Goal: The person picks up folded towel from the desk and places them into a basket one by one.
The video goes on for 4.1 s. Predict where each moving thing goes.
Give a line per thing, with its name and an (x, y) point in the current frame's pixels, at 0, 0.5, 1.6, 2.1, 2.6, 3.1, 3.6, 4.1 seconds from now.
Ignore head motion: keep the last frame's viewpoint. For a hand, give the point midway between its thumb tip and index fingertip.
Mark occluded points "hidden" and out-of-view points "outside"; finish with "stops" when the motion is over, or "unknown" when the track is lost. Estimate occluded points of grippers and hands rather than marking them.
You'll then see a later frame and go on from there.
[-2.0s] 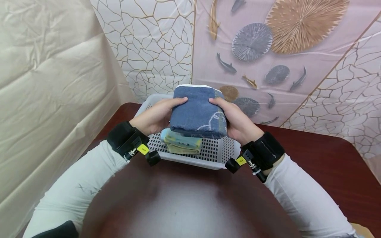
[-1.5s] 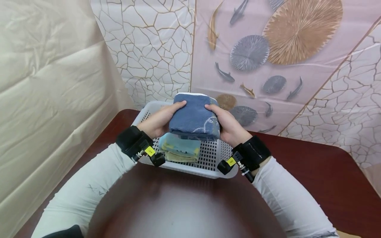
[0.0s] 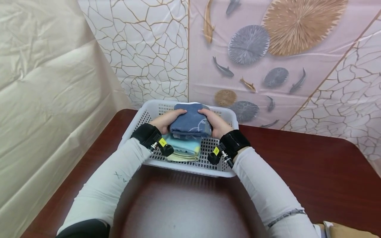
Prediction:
folded dark blue towel: (190, 121) (185, 125) (182, 128) stops
left hand: (189, 113) (183, 112) (180, 113) (182, 117) (183, 118) (180, 108) (179, 109) (164, 144)
right hand: (202, 112) (198, 118) (199, 119) (200, 120) (201, 119) (203, 113) (240, 91) (279, 118)

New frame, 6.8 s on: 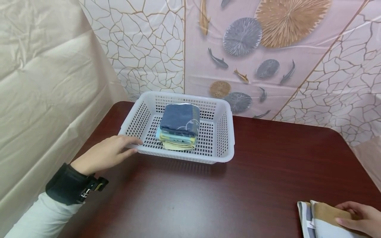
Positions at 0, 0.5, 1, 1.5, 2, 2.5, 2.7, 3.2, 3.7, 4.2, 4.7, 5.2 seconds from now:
folded white and tan towel with blue stars: hidden hidden hidden (285, 211) (266, 208) (248, 207) (241, 206) (225, 205) (214, 203) (201, 203) (194, 201) (192, 202)

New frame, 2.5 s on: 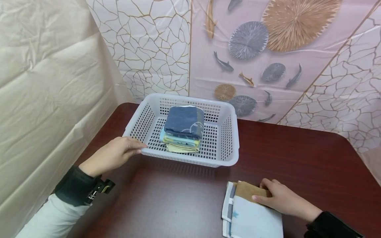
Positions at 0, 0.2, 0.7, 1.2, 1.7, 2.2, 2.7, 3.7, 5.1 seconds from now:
folded white and tan towel with blue stars: (253, 212) (245, 211) (229, 209) (217, 207) (204, 206) (198, 205) stops
left hand: (148, 150) (148, 150) (149, 150) (148, 150) (148, 150) (148, 149) (148, 150) (155, 158) (174, 176)
right hand: (258, 192) (251, 191) (237, 189) (227, 188) (215, 185) (208, 184) (208, 184) (228, 180) (229, 191)

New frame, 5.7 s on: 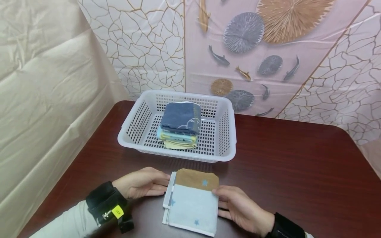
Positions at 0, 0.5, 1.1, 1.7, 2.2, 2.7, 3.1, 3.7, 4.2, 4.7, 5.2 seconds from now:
folded white and tan towel with blue stars: (191, 201) (191, 199) (192, 199) (194, 197) (193, 180) (192, 163) (186, 142) (175, 123) (174, 113) (177, 111) (177, 111)
left hand: (177, 178) (188, 181) (191, 181) (192, 176) (188, 160) (183, 144) (176, 128) (166, 111) (167, 101) (170, 99) (172, 99)
right hand: (215, 189) (209, 187) (207, 184) (211, 180) (210, 161) (208, 144) (200, 127) (188, 111) (187, 104) stops

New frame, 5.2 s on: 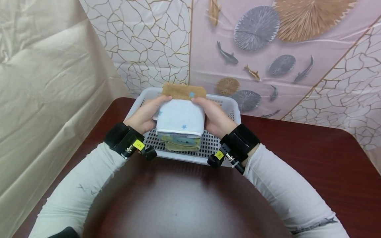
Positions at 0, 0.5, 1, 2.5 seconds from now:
right hand: (193, 101) (197, 102) (201, 105) (202, 103)

